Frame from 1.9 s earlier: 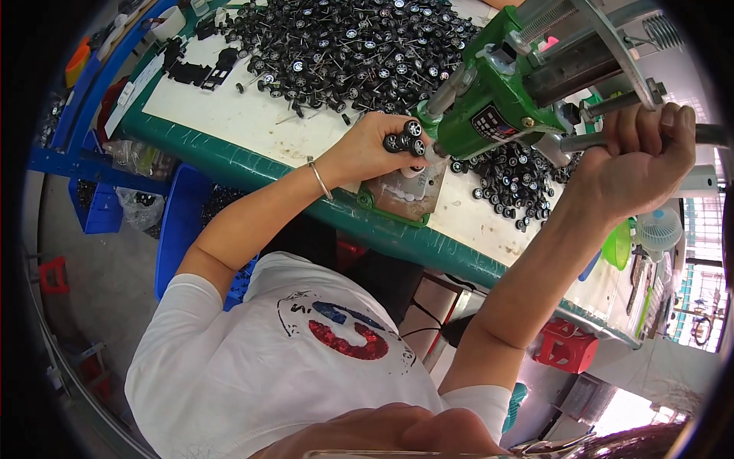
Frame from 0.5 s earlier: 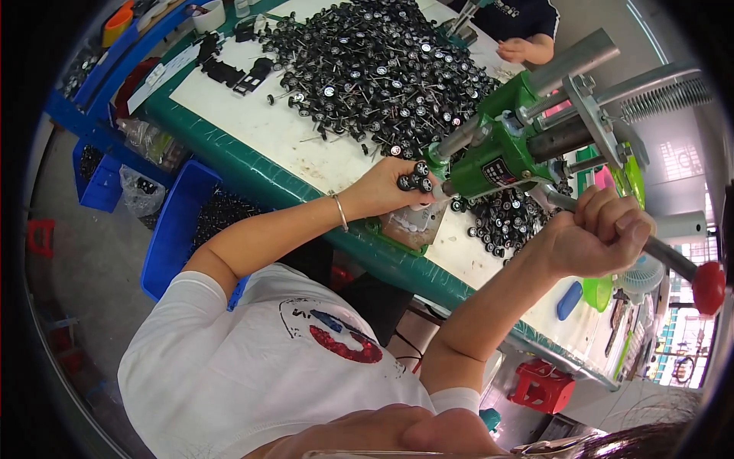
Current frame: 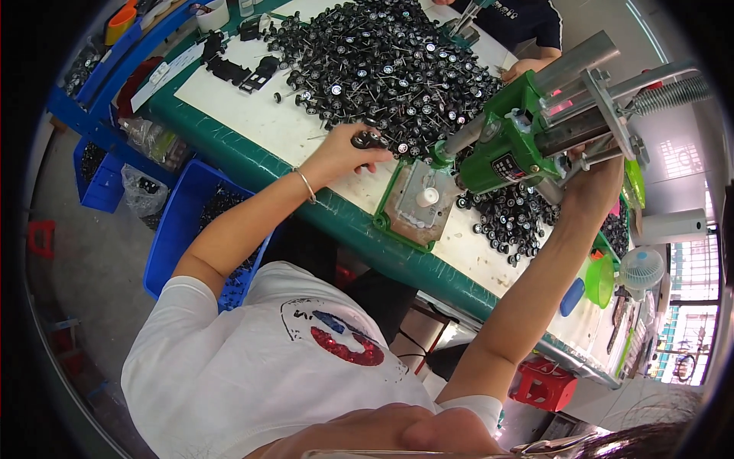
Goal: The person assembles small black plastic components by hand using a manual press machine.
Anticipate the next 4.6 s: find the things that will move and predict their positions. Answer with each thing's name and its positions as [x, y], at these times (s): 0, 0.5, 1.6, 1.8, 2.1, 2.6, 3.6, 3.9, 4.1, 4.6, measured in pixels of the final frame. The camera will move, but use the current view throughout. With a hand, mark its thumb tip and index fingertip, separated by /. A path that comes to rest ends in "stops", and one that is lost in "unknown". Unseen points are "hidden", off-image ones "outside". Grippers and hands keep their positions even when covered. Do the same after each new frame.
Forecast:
metal press lever with red knob: [606, 135] [596, 145] [596, 145] [596, 145] [597, 144] [622, 175] [600, 136] stops
bunch of black toy wheels on axles: [369, 140] [364, 151] [422, 175] [430, 175] [427, 169] [428, 172] [418, 164] [292, 168] hidden hidden
left hand: [387, 155]/[383, 149] [372, 164]/[368, 150] [431, 198]/[438, 183] [440, 199]/[443, 186] [437, 194]/[441, 181] [437, 195]/[439, 184] [432, 183]/[434, 174] [301, 192]/[303, 182] [220, 199]/[224, 180] [365, 148]/[369, 143]
right hand: [623, 136]/[604, 119] [475, 232]/[481, 223] [492, 196]/[486, 185] [547, 195]/[536, 182] [623, 126]/[603, 110] [658, 152]/[635, 166] [632, 124]/[619, 134] [612, 155]/[600, 141] [537, 202]/[532, 199] [478, 238]/[481, 229]

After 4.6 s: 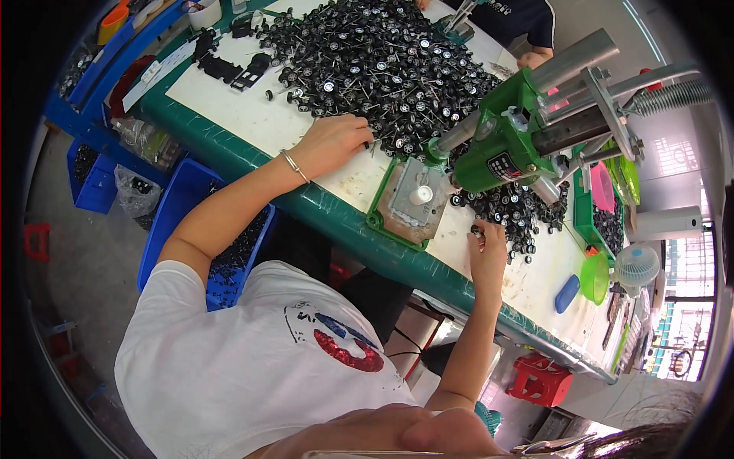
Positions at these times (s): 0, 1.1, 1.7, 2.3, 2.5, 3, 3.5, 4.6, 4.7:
metal press lever with red knob: [598, 135] [598, 135] [599, 143] [624, 181] [629, 216] [627, 196] [598, 144] stops
bunch of black toy wheels on axles: [367, 143] [433, 185] [437, 186] [434, 188] [434, 189] [434, 183] [399, 145] [408, 171] [411, 172]
small black toy wheel: [476, 231] [426, 200] hidden hidden hidden hidden hidden hidden hidden
left hand: [361, 145]/[365, 141] [426, 193]/[429, 185] [440, 192]/[444, 187] [434, 195]/[439, 189] [432, 195]/[437, 189] [432, 194]/[439, 180] [396, 160]/[399, 153] [418, 185]/[422, 178] [420, 187]/[424, 180]
right hand: [474, 236]/[478, 227] [432, 203]/[442, 187] [629, 125]/[608, 110] [659, 161]/[633, 179] [654, 208]/[624, 221] [650, 172]/[627, 188] [585, 162]/[574, 146] [439, 190]/[435, 183] [444, 190]/[439, 183]

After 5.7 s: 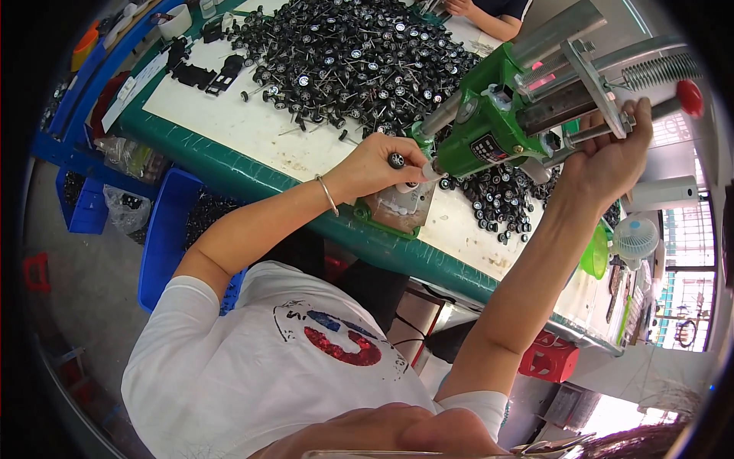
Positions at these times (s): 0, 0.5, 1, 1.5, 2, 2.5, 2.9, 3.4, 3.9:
metal press lever with red knob: [610, 129] [619, 214] [583, 110] [588, 119] stops
bunch of black toy wheels on axles: [400, 162] [399, 164] [401, 152] [339, 135] [336, 142] [344, 137] [365, 142] [383, 150] [402, 161]
small black toy wheel: hidden hidden hidden hidden [455, 202] [446, 192] [444, 198] [414, 182] [414, 182]
left hand: [423, 178]/[425, 173] [419, 183]/[420, 176] [417, 165]/[424, 153] [352, 139]/[345, 135] [342, 149]/[332, 140] [361, 151]/[360, 148] [380, 156]/[384, 152] [396, 167]/[398, 159] [414, 178]/[417, 167]
right hand: [644, 104]/[625, 108] [651, 216]/[618, 217] [617, 95]/[601, 95] [465, 181]/[464, 175] [448, 199]/[454, 196] [445, 195]/[448, 189] [447, 206]/[454, 193] [417, 193]/[424, 175] [415, 192]/[434, 167]

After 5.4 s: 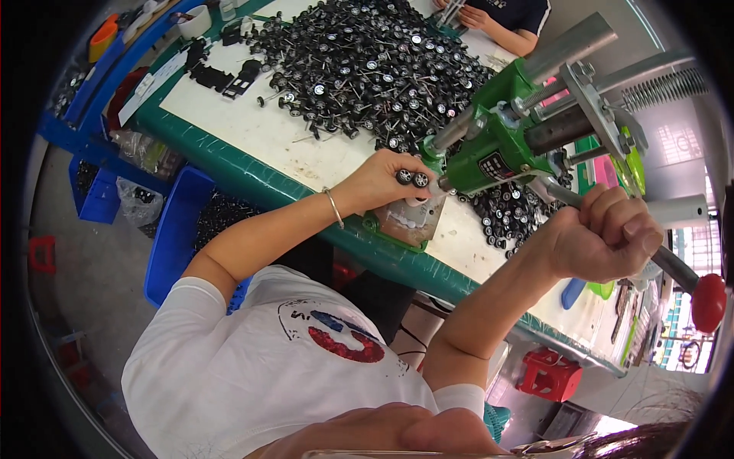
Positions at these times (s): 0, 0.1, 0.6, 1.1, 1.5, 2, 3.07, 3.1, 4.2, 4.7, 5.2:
metal press lever with red knob: [628, 229] [630, 213] [592, 135] [592, 135] [592, 135] [592, 135] [592, 135] [592, 135] [602, 135] [621, 162] [637, 183]
bunch of black toy wheels on axles: [413, 178] [412, 179] [360, 135] [362, 138] [353, 144] [370, 161] [379, 168] [381, 167] [413, 174] stops
small black toy wheel: hidden hidden hidden hidden hidden [455, 234] [421, 191] [418, 191] hidden hidden hidden
left hand: [426, 195]/[433, 180] [427, 196]/[432, 182] [381, 147]/[378, 140] [364, 141]/[364, 134] [358, 149]/[360, 140] [366, 166]/[368, 160] [392, 182]/[393, 177] [395, 183]/[395, 178] [432, 193]/[432, 181] [425, 197]/[423, 182] [425, 196]/[426, 181]
right hand: [660, 231]/[626, 233] [662, 193]/[631, 207] [603, 177]/[591, 162] [491, 224]/[507, 222] [465, 201]/[482, 190] [453, 240]/[459, 232] [422, 202]/[430, 189] [421, 202]/[429, 187] [637, 88]/[619, 72] [677, 128]/[658, 134] [685, 173]/[658, 186]

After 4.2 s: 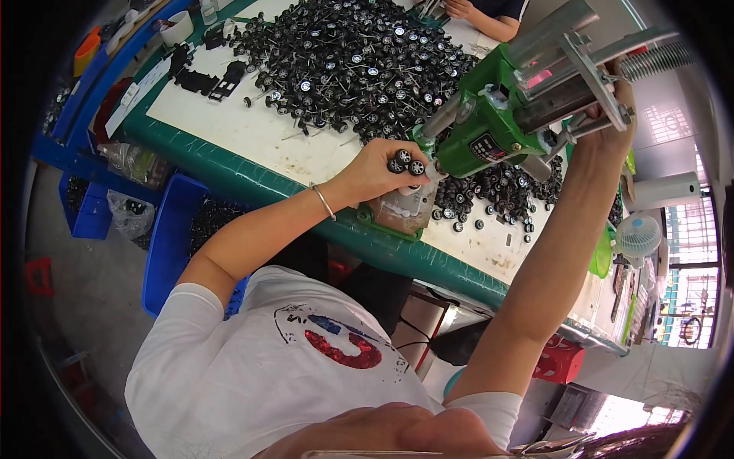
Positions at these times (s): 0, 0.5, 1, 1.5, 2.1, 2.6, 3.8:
metal press lever with red knob: [591, 115] [611, 139] [628, 157] [622, 198] [581, 113] stops
bunch of black toy wheels on axles: [405, 163] [403, 161] [401, 164] [401, 165] [340, 128] [333, 133] [395, 166]
left hand: [425, 181]/[424, 169] [417, 185]/[415, 171] [418, 185]/[418, 169] [418, 181]/[421, 170] [356, 139]/[349, 130] [352, 143]/[347, 133] [416, 182]/[414, 171]
right hand: [623, 68]/[604, 53] [665, 103]/[646, 110] [675, 146]/[649, 160] [663, 193]/[637, 205] [569, 159]/[555, 147] [461, 225]/[465, 219] [460, 178]/[458, 168]

